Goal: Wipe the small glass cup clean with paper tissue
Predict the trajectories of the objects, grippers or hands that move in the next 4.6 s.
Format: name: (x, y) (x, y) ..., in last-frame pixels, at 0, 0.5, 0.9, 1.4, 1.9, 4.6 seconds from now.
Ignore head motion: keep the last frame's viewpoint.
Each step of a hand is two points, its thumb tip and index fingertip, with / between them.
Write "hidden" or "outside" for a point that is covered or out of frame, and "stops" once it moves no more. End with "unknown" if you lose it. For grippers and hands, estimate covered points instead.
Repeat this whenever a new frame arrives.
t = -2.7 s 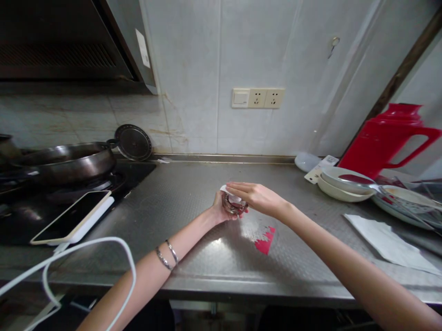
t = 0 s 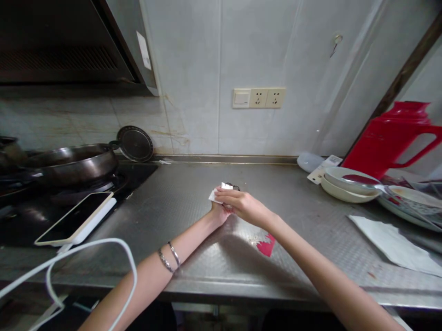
small folded white tissue: (218, 192) (229, 184) (240, 188) (247, 183) (241, 182) (226, 193)
right hand: (231, 205)/(212, 201) (250, 192)/(228, 189) (260, 197)/(237, 191) (253, 180)/(251, 182) (246, 174)/(245, 180) (237, 198)/(223, 198)

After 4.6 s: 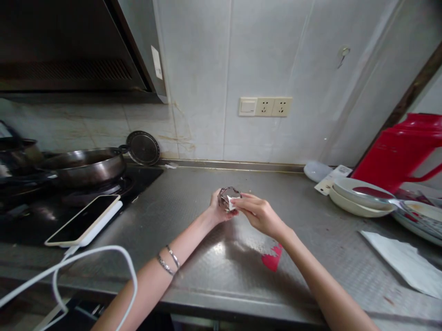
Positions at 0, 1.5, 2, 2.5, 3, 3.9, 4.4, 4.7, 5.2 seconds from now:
small glass cup: (229, 199) (234, 203) (225, 200) (231, 203) (238, 207) (238, 203) (242, 201) (238, 196) (242, 203)
small folded white tissue: (231, 202) (242, 194) (230, 199) (237, 194) (245, 193) (250, 194) (252, 193) (249, 189) (248, 186)
left hand: (226, 189)/(235, 195) (230, 192)/(243, 200) (217, 194)/(227, 196) unknown
right hand: (242, 208)/(228, 207) (250, 202)/(238, 203) (234, 204)/(227, 204) (242, 196)/(236, 195) (247, 192)/(244, 196) (243, 199)/(242, 195) (241, 199)/(244, 191) (247, 191)/(244, 193) (251, 189)/(246, 193)

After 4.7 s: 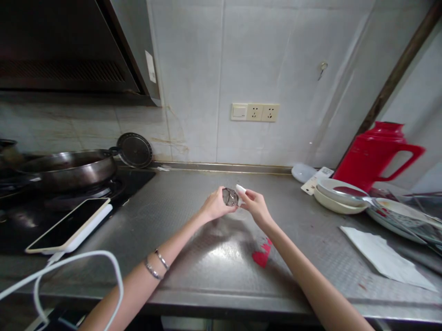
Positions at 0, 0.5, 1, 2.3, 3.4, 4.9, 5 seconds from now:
small folded white tissue: (240, 189) (239, 187) (228, 198) (231, 193) (242, 184) (239, 186) (231, 191)
left hand: (237, 209)/(228, 190) (236, 219)/(235, 191) (233, 209)/(225, 186) (239, 213)/(232, 189) (241, 203)/(231, 185) (244, 212)/(234, 190) (244, 214)/(236, 193)
right hand: (238, 191)/(236, 194) (242, 190)/(238, 194) (235, 201)/(226, 196) (237, 199)/(229, 194) (247, 188)/(242, 186) (245, 191)/(238, 190) (240, 195)/(232, 195)

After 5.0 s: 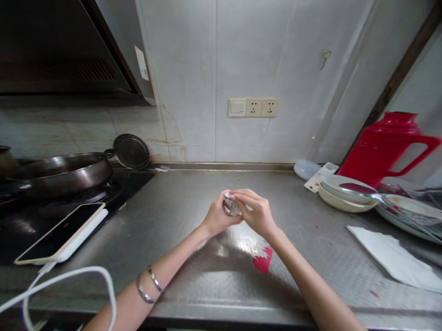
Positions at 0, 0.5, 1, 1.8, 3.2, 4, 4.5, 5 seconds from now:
left hand: (244, 218)/(235, 194) (240, 210)/(228, 190) (236, 201)/(233, 195) (240, 218)/(229, 187) (239, 223)/(234, 193) (243, 218)/(232, 190) (245, 217)/(232, 193) (243, 214)/(231, 194)
right hand: (237, 198)/(229, 198) (239, 200)/(230, 200) (236, 206)/(229, 188) (233, 199)/(228, 188) (239, 194)/(234, 192) (237, 199)/(229, 194) (240, 194)/(234, 194) (239, 197)/(234, 200)

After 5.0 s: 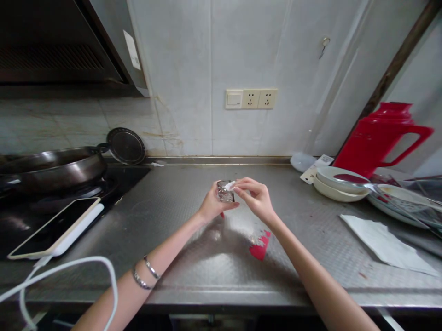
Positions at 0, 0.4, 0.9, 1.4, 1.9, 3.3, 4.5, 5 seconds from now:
small folded white tissue: (230, 186) (225, 189) (226, 190) (227, 190) (232, 184) (223, 196) (228, 180) (236, 178)
right hand: (235, 188)/(230, 190) (232, 193)/(223, 191) (232, 192)/(224, 193) (229, 195)/(223, 197) (237, 184)/(231, 186) (228, 196)/(221, 197) (228, 192)/(226, 179) (232, 186)/(232, 176)

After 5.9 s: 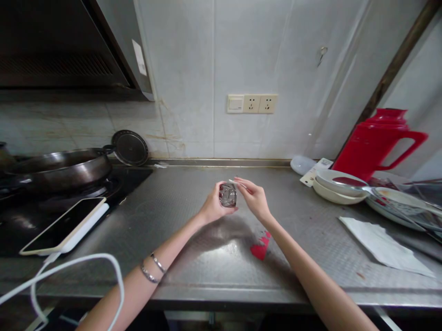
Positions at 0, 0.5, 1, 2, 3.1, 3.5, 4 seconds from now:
small folded white tissue: (232, 182) (230, 185) (232, 183) (224, 192) (227, 186) (225, 191) (225, 187)
right hand: (237, 185)/(232, 182) (236, 191)/(230, 189) (238, 186)/(232, 184) (233, 195)/(223, 194) (236, 189)/(227, 186) (236, 195)/(225, 193) (236, 196)/(222, 192)

